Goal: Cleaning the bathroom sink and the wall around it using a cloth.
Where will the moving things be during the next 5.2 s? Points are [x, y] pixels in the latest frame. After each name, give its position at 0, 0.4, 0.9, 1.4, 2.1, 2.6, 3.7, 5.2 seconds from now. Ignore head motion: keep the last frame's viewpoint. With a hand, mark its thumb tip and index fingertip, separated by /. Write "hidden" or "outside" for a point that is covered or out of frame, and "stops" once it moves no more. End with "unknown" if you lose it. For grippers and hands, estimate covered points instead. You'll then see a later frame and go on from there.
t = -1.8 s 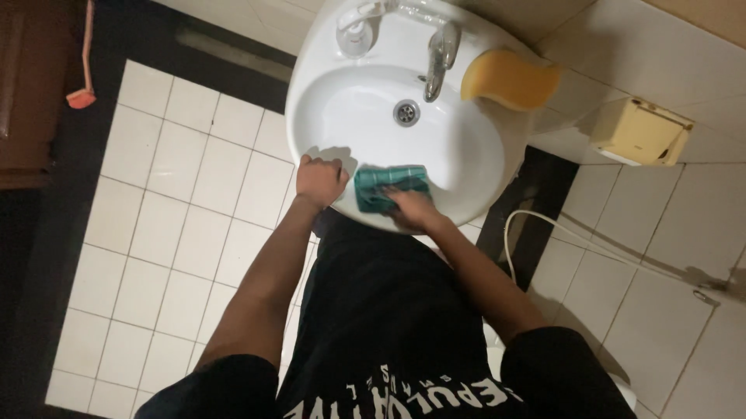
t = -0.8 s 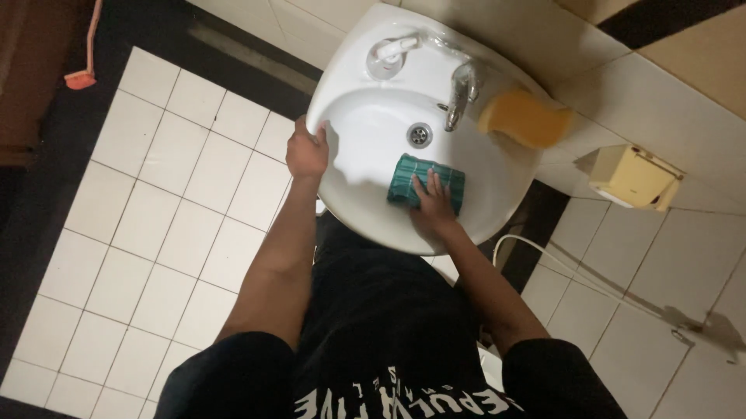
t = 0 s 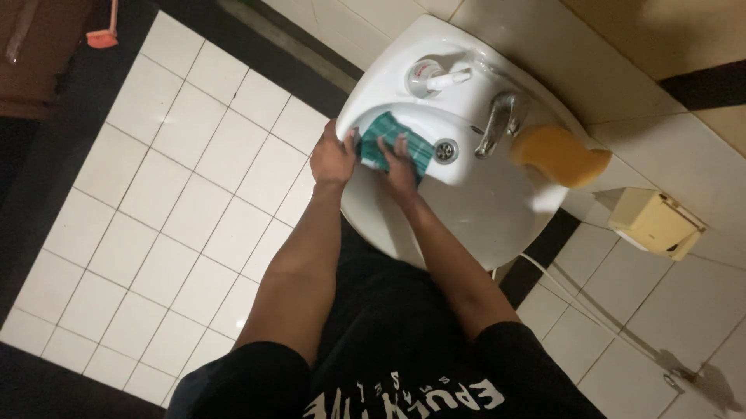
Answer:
green checked cloth: [394, 148] [399, 199] [431, 212] [457, 209] [418, 195] [424, 180] [439, 185] [415, 143]
right hand: [375, 168]/[377, 136] [399, 229]/[383, 205] [421, 236]/[418, 218] [447, 237]/[446, 218] [412, 202]/[425, 174] [393, 186]/[416, 154] [411, 204]/[435, 176] [395, 167]/[405, 137]

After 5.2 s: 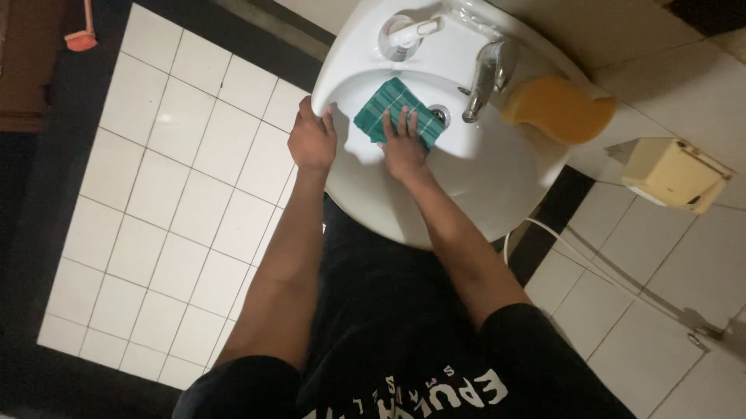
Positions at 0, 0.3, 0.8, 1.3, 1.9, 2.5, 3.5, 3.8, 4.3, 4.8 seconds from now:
green checked cloth: [399, 116] [406, 150] [390, 151] [398, 139] [402, 141] [398, 154] [408, 151] [407, 137] [414, 130] [421, 162]
right hand: [380, 144]/[387, 111] [405, 177]/[391, 153] [378, 179]/[373, 152] [390, 171]/[381, 142] [398, 167]/[391, 152] [376, 179]/[379, 147] [385, 180]/[385, 153] [389, 162]/[382, 135] [397, 159]/[410, 125] [406, 203]/[417, 178]

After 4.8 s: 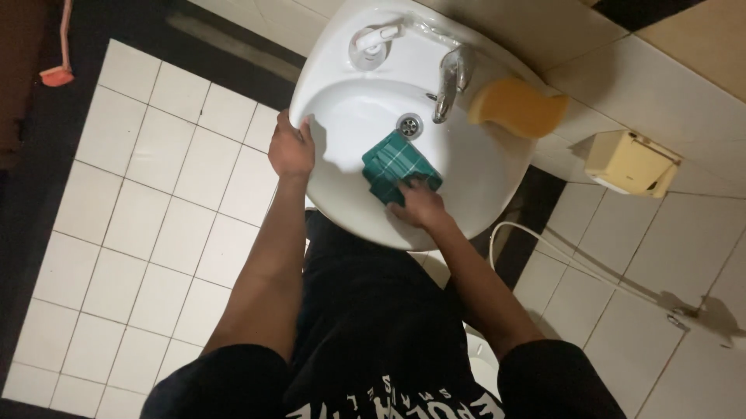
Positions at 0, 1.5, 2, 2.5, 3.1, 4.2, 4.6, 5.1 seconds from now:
green checked cloth: [401, 168] [398, 152] [396, 174] [398, 174] [374, 154] [430, 218] [415, 222] [411, 215]
left hand: [305, 121]/[290, 116] [309, 122]/[292, 115] [308, 121]/[293, 114] [309, 119]/[294, 112] [312, 121]/[294, 115] [295, 129]/[276, 121] [326, 157]/[324, 129] [342, 179]/[340, 161]
right hand: [390, 207]/[398, 183] [369, 184]/[387, 152] [382, 193]/[394, 197] [366, 174]/[368, 139] [346, 135]/[369, 108] [389, 211]/[412, 179] [372, 216]/[394, 186] [376, 225]/[392, 192]

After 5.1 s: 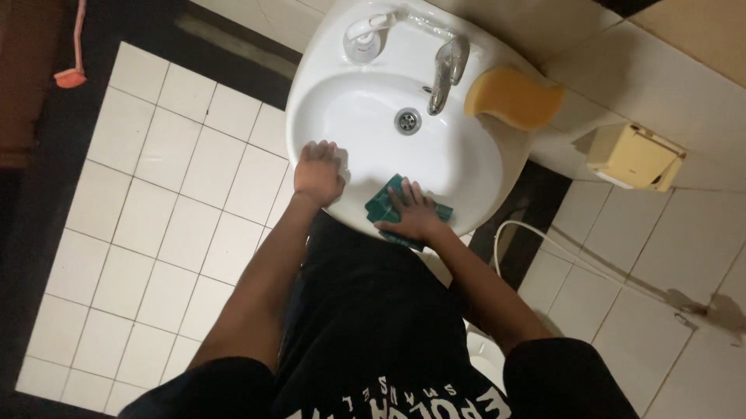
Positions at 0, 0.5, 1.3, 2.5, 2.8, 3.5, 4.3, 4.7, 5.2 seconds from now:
green checked cloth: [408, 212] [395, 182] [436, 155] [410, 137] stops
yellow wavy sponge: [514, 98] [514, 98] [514, 98] [514, 98] [514, 98] [505, 100] [347, 118] [311, 69] [313, 67]
right hand: [373, 223]/[390, 189] [362, 192]/[376, 157] [402, 162]/[421, 136] [374, 150]/[392, 120] [391, 145]/[391, 132] [478, 110]/[453, 117] [355, 156]/[353, 158] [325, 109]/[327, 123] [360, 105]/[352, 114]

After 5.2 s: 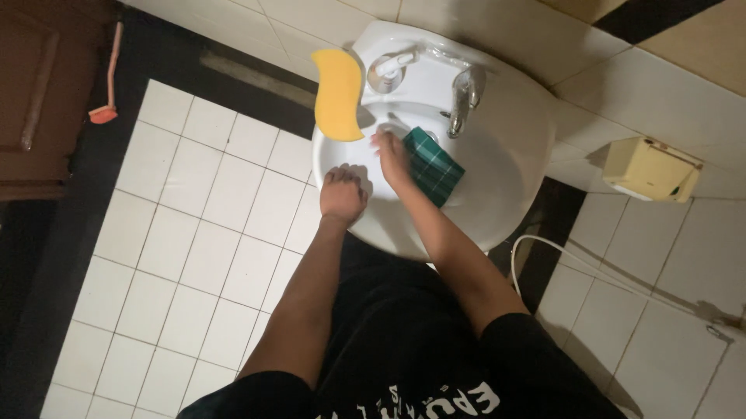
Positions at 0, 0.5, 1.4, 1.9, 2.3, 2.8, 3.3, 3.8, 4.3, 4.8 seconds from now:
green checked cloth: [430, 166] [426, 165] [420, 227] [425, 235] [462, 229] [480, 195] [475, 190] [444, 223] [433, 224] [408, 238]
right hand: [380, 132]/[372, 140] [393, 190]/[412, 159] [403, 244]/[400, 235] [376, 234]/[382, 210] [417, 229]/[421, 203] [440, 188]/[457, 162] [436, 192]/[454, 163] [383, 248]/[391, 213] [403, 218]/[411, 189] [364, 243]/[376, 211]

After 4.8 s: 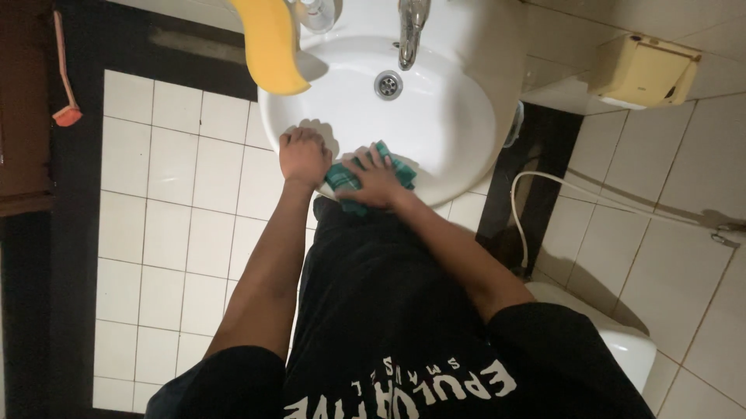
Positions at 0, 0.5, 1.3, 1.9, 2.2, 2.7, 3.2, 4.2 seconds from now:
green checked cloth: [369, 177] [394, 181] [474, 165] [503, 139] [508, 124] [507, 120] [501, 125] [492, 127]
left hand: [324, 149]/[318, 143] [327, 150]/[323, 146] [410, 179]/[409, 167] [441, 189]/[439, 173] [439, 195]/[436, 177] [436, 194]/[434, 176] [433, 194]/[431, 177] [420, 45]/[403, 30]
right hand: [333, 196]/[342, 163] [367, 214]/[363, 178] [446, 188]/[457, 163] [471, 157]/[509, 115] [484, 137]/[511, 92] [478, 123]/[509, 77] [493, 116]/[511, 86] [496, 110]/[499, 100]

